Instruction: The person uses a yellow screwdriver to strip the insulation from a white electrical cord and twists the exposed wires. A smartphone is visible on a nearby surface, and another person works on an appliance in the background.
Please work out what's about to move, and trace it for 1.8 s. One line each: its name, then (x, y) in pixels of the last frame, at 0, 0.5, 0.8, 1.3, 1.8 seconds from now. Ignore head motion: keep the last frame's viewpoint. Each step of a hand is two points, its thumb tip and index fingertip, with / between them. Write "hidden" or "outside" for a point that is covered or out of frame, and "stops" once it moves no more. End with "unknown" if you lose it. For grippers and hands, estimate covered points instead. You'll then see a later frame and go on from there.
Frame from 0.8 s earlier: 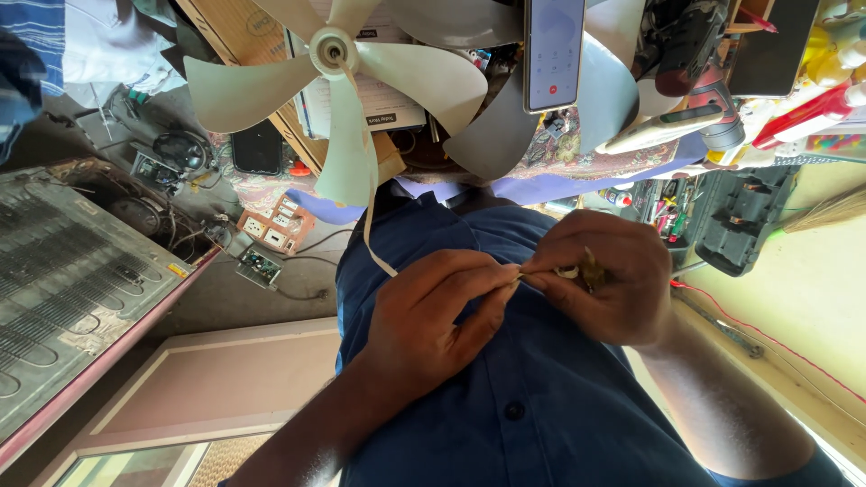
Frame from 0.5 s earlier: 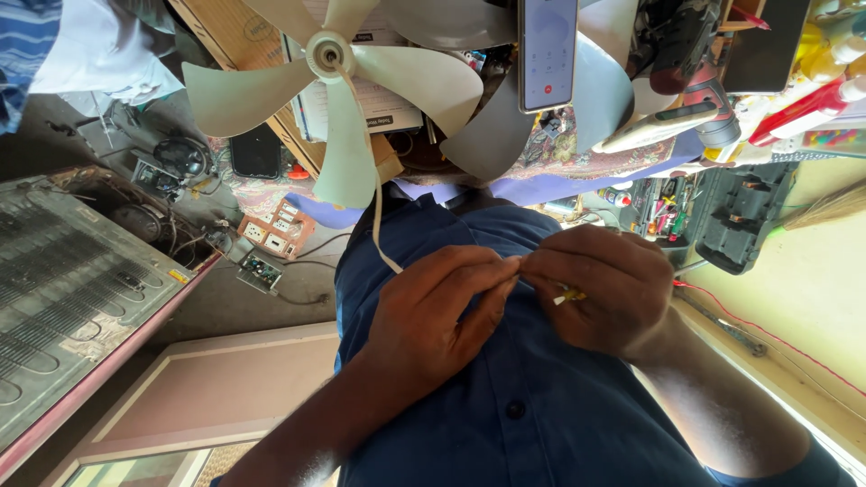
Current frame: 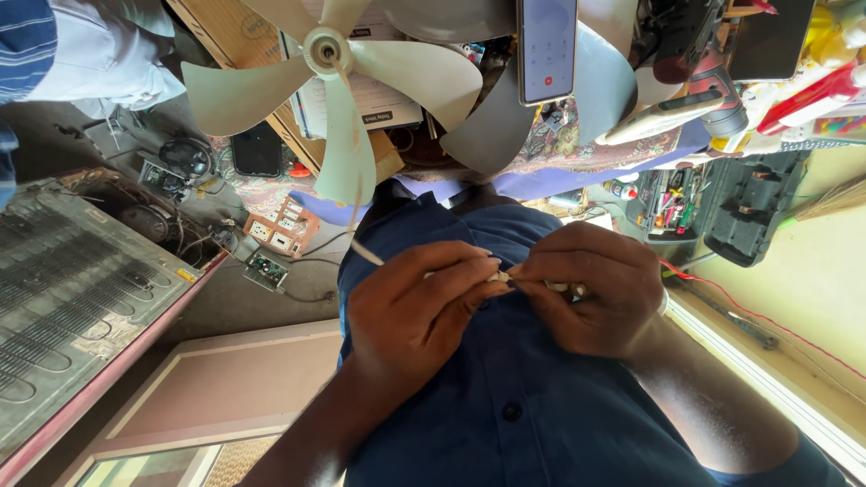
white electrical cord: (363, 252) (410, 236) (420, 231) (397, 233) (389, 229)
yellow screwdriver: (566, 287) (564, 290) (557, 291) (547, 254) (528, 270)
left hand: (499, 284)/(486, 259) (496, 296)/(490, 272) (489, 292)/(484, 269) (480, 291)/(473, 271) (478, 282)/(473, 264)
right hand: (511, 276)/(524, 265) (511, 277)/(519, 263) (506, 275)/(511, 263) (503, 260)/(507, 255) (523, 255)/(501, 247)

